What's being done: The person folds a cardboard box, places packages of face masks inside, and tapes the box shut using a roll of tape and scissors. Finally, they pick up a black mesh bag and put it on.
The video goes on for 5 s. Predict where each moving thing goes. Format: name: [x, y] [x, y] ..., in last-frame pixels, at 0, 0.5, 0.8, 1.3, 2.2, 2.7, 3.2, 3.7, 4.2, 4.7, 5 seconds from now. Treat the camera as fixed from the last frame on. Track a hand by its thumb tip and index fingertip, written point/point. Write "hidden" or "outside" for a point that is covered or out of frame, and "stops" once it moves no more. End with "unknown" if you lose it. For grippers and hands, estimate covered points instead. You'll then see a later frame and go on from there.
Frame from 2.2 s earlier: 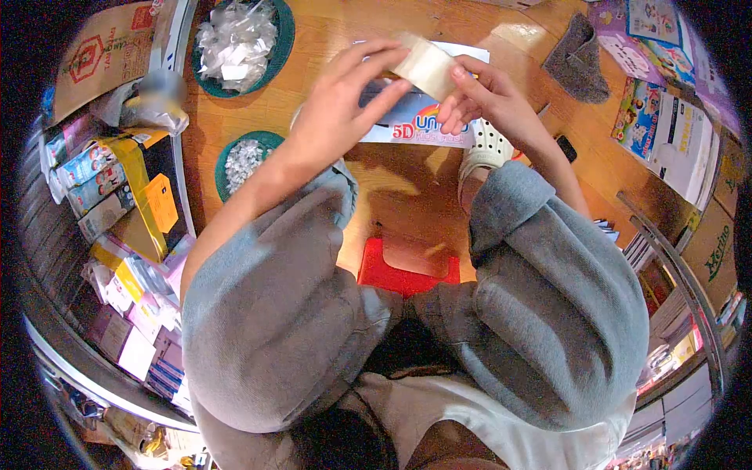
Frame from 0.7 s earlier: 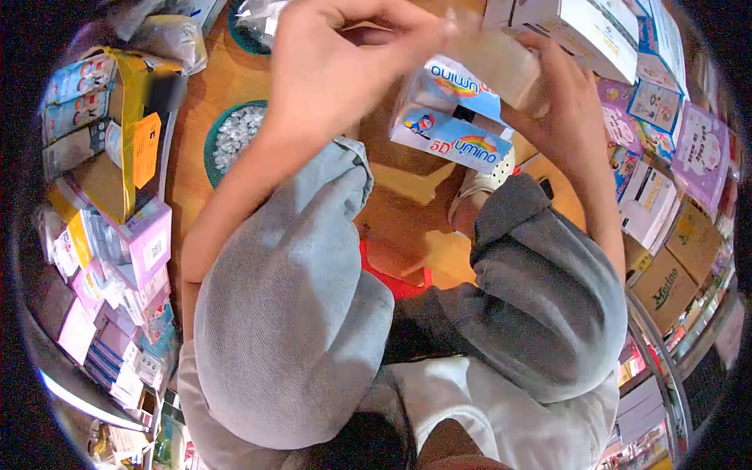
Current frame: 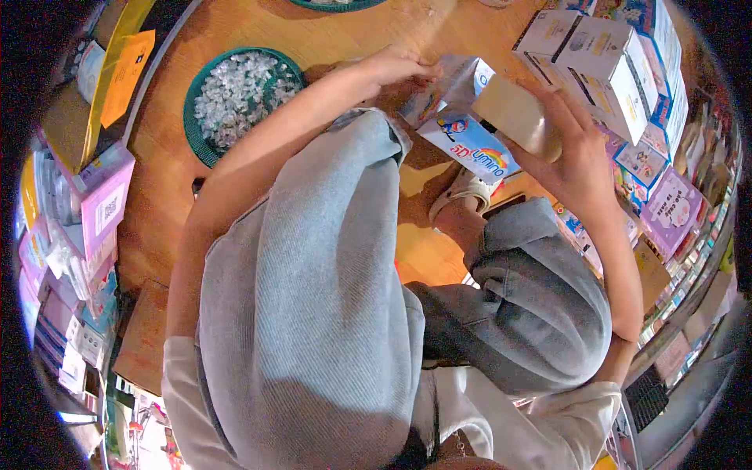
clear packing tape roll: [517, 115] [486, 92] [484, 91] [485, 90] [486, 90] [487, 95] [494, 114] [484, 108] [501, 121] [499, 126] [515, 145]
left hand: [443, 70]/[437, 80] [438, 84]/[433, 93] [439, 86]/[431, 92] [435, 104]/[429, 95] [451, 100]/[472, 60] [446, 119]/[472, 79] [443, 111]/[474, 83] [438, 88]/[474, 80] [440, 118]/[469, 98] [441, 119]/[459, 97] [444, 117]/[475, 101]
right hand: [521, 140]/[529, 84] [481, 112]/[491, 68] [478, 109]/[493, 70] [476, 104]/[490, 67] [477, 106]/[492, 72] [482, 112]/[494, 77] [495, 131]/[500, 101] [479, 126]/[491, 99] [489, 139]/[513, 106] [520, 130]/[503, 127] [531, 142]/[517, 135]

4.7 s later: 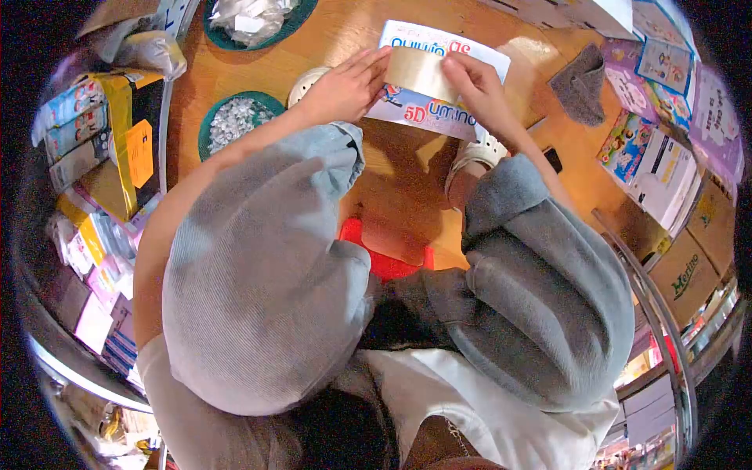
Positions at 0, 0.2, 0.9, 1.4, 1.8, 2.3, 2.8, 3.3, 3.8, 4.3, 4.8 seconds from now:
clear packing tape roll: [423, 73] [460, 86] [518, 108] [515, 104] [514, 107] [527, 114] [539, 119] [550, 118] stops
blue and white 5D Umino box: [437, 81] [440, 81] [442, 84] [445, 82] [445, 81] [449, 81] [453, 83] [457, 89] stops
left hand: [381, 93]/[391, 64] [381, 90]/[402, 61] [380, 90]/[403, 61] [396, 90]/[423, 58] [454, 117]/[487, 97] [454, 116]/[487, 98] [439, 113]/[477, 99] [537, 120]/[533, 101] [545, 122]/[539, 111] stops
right hand: [441, 65]/[437, 72] [467, 73]/[466, 74] [512, 100]/[524, 98] [503, 98]/[518, 94] [509, 98]/[522, 100] [529, 104]/[541, 107] [546, 108]/[550, 111] [572, 105]/[567, 101] [515, 154]/[525, 151] [519, 153]/[525, 152] [514, 142]/[533, 141]

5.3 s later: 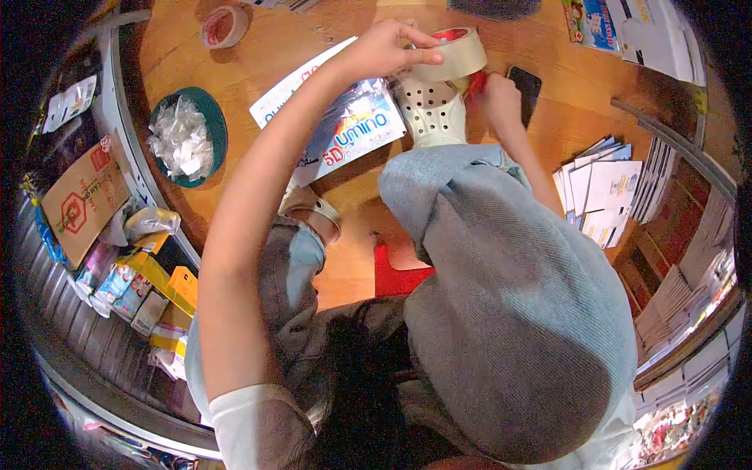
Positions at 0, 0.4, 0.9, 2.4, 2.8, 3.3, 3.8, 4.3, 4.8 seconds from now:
clear packing tape roll: [451, 53] [450, 52] [449, 50] [443, 33] [422, 21] [425, 15] [406, 18] stops
red-handled scissors: [476, 82] [517, 148] [435, 113] [443, 106] [479, 66] [471, 65] stops
left hand: [441, 62]/[437, 50] [439, 57]/[436, 48] [441, 55]/[435, 48] [429, 38]/[428, 31] [422, 19]/[420, 14] [425, 19]/[412, 15] [326, 119]/[337, 83] [326, 117]/[337, 82] unknown
right hand: [472, 91]/[487, 79] [512, 174]/[501, 148] [452, 142]/[435, 120] [452, 130]/[443, 112] [483, 79]/[488, 66] [434, 66]/[427, 71] [387, 74]/[388, 82] [381, 73]/[379, 81] [376, 60]/[372, 63]

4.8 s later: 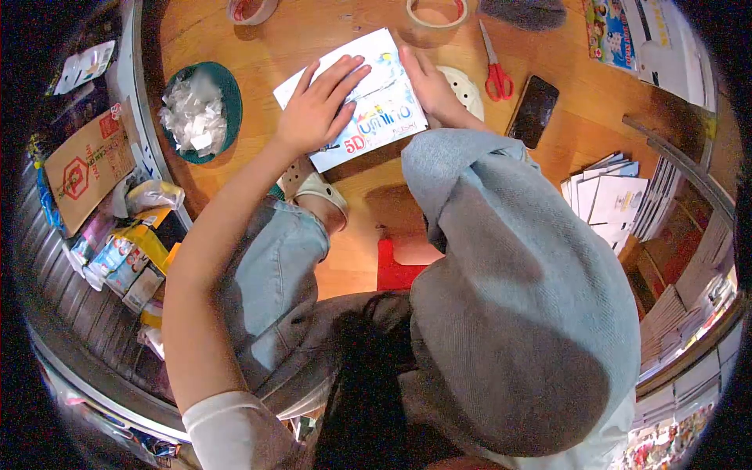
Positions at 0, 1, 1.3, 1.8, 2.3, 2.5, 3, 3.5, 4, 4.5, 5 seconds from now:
blue and white 5D Umino box: [353, 100] [342, 113] stops
right hand: [405, 52]/[399, 56] [572, 136]/[561, 127] [619, 347]/[610, 340] [481, 401]/[485, 389] [454, 408]/[463, 384] [450, 421]/[458, 396] [450, 429]/[456, 414] [454, 441]/[456, 419] [471, 435]/[470, 414] [470, 435]/[467, 420] [471, 435]/[467, 422]

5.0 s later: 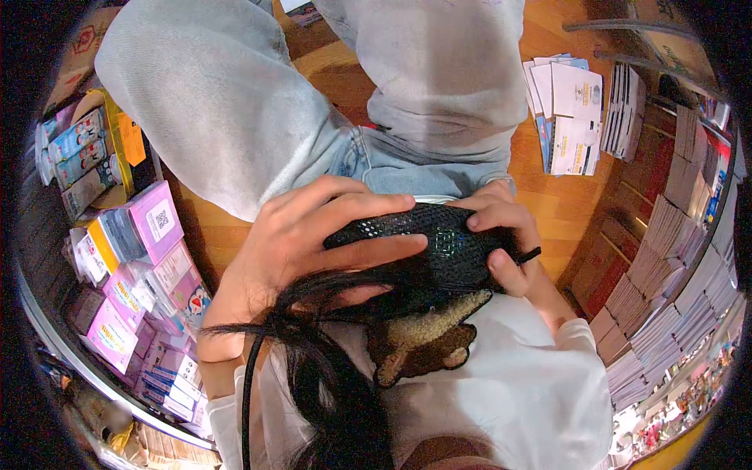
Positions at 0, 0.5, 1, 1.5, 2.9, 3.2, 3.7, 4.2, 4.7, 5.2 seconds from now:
left hand: [377, 277]/[417, 243] [382, 278]/[424, 242] [383, 252]/[423, 210] [150, 185]/[150, 125] unknown
right hand: [488, 260]/[469, 223] [490, 250]/[471, 202] [482, 241]/[461, 173] [478, 182]/[471, 186] [594, 107]/[572, 100] [575, 100]/[550, 94] [577, 104]/[550, 97] [578, 110]/[551, 102] [573, 107]/[544, 100] [674, 99]/[645, 89]

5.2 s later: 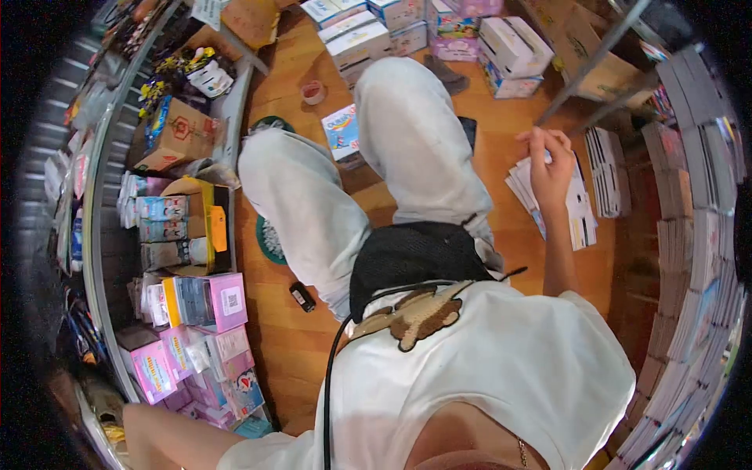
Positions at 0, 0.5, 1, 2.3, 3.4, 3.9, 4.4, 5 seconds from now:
blue and white 5D Umino box: [343, 133] [343, 133] [353, 131] [333, 43] outside outside stops
white flattened cardboard box: [570, 206] [570, 206] [570, 206] [570, 206] [570, 206] [570, 206] [563, 200] [495, 103]
right hand: [535, 133]/[524, 142] [469, 91]/[464, 103] [406, 112]/[408, 115] [375, 80]/[393, 37] [520, 23]/[552, 24] [549, 178]/[569, 173] [542, 207]/[555, 197] [514, 118]/[513, 115]

